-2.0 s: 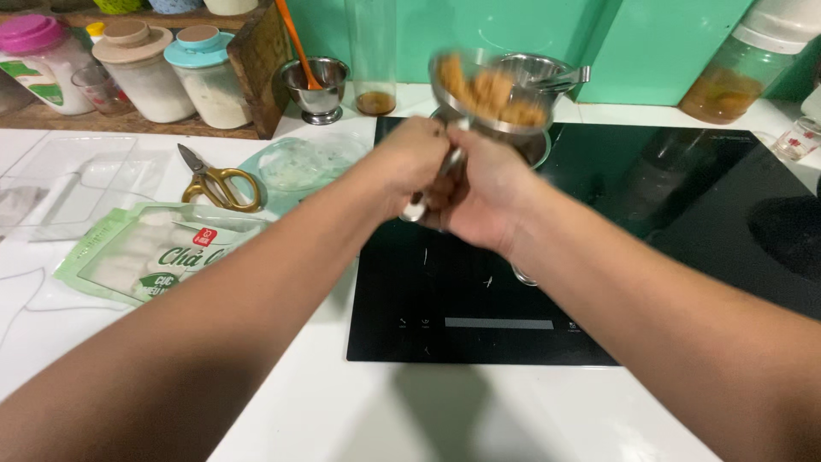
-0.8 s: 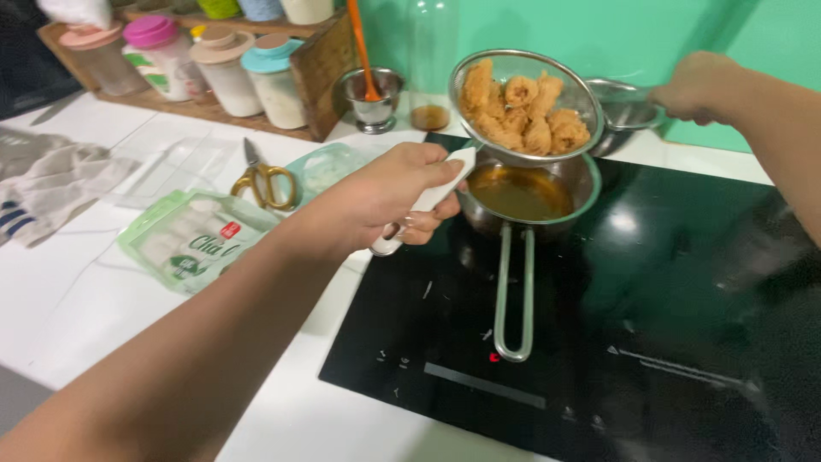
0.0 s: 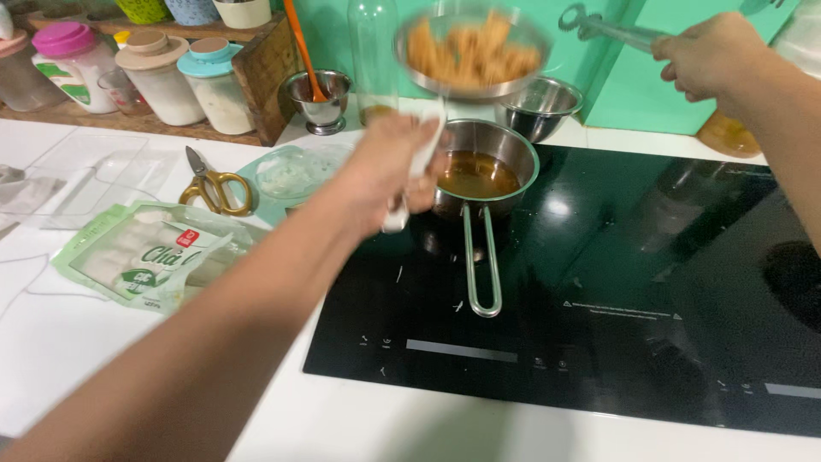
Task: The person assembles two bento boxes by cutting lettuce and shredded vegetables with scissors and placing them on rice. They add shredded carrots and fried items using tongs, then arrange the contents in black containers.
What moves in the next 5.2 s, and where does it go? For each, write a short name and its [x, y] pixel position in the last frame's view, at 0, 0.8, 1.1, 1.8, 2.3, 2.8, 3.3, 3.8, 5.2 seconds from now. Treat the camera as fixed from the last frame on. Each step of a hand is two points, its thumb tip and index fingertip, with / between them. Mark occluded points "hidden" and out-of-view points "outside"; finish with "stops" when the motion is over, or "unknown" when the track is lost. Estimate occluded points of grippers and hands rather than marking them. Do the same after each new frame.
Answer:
white-handled mesh strainer with fried spring rolls: [470, 56] [502, 7] [484, 53] outside outside [508, 2] [488, 47] [485, 75] [491, 110]
slim steel tongs with round tips: [622, 35] outside outside outside outside outside [602, 34] [605, 23] [628, 29]
left hand: [435, 117]/[445, 140] [429, 77]/[433, 113] [417, 107]/[416, 140] [399, 53]/[395, 91] [413, 57]/[412, 93] [425, 82]/[425, 118] [420, 121]/[418, 154] [420, 132]/[418, 164] [429, 155]/[425, 183]
right hand: [657, 46]/[662, 55] outside [670, 7]/[672, 21] outside outside outside [626, 53]/[635, 77] [635, 52]/[641, 81] [669, 62]/[661, 83]

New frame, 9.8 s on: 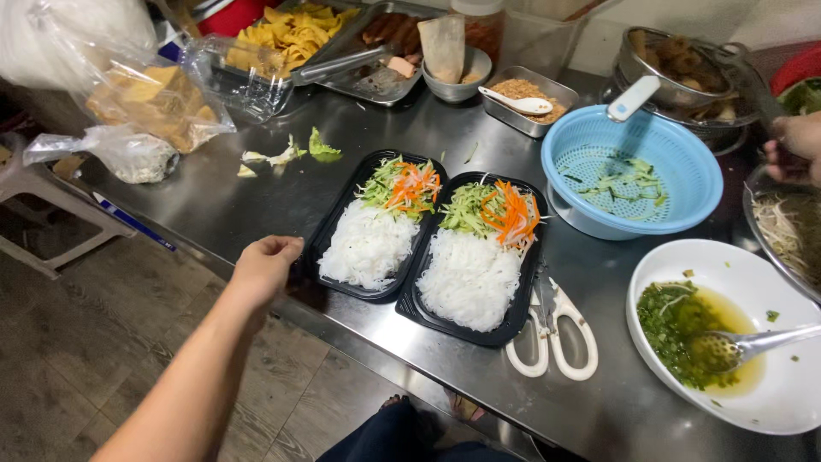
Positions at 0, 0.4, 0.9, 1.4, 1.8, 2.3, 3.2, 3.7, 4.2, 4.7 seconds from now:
slim steel tongs with round tips: [757, 96] [669, 125] [240, 47] [277, 50] [356, 68] [431, 82] [339, 199] [359, 204] [342, 237] [315, 223]
wide dark steel tongs: [341, 64] [341, 64] [341, 64] [414, 106] [441, 86] [413, 100] [535, 168] [391, 92] stops
piece of brown grilled meat: hidden hidden hidden hidden hidden hidden [414, 184] [423, 194] [408, 232] [388, 237]
left hand: [296, 237]/[299, 240] [389, 123]/[398, 140] [260, 77]/[268, 100] [271, 78]/[272, 102] [347, 77]/[338, 87] [401, 89]/[396, 91] [303, 218]/[304, 211] [301, 229]/[322, 203] [267, 248]/[309, 222] [252, 235]/[278, 230]
right hand: [759, 119]/[757, 138] [659, 198]/[647, 198] [373, 65]/[381, 86] [416, 121]/[436, 96] [463, 119]/[500, 89] [441, 161]/[482, 132] [570, 218]/[572, 241] [433, 107]/[465, 83] [646, 423]/[679, 422] [611, 401]/[662, 359]

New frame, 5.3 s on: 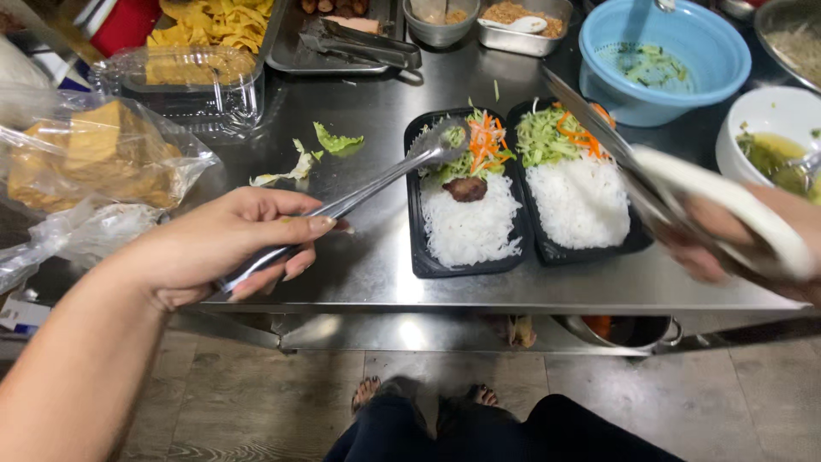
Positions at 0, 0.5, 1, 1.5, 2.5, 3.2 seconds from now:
slim steel tongs with round tips: [349, 203] [364, 221] [371, 251] [358, 236] [393, 224] [385, 230]
white-handled kitchen scissors: [667, 190] [417, 264] [309, 400] outside [204, 451] [294, 437]
piece of brown grilled meat: [464, 189] [464, 189] [464, 189] [464, 189] [479, 210] [482, 207]
left hand: [322, 223]/[326, 245] [345, 240]/[347, 262] [352, 258]/[361, 281] [341, 242]/[354, 265] [380, 220]/[389, 245] [376, 227]/[380, 250]
right hand: [674, 196]/[641, 212] [573, 213]/[532, 245] [542, 260]/[515, 274] [499, 312]/[468, 341] [505, 310]/[463, 334] [515, 349]/[487, 357]

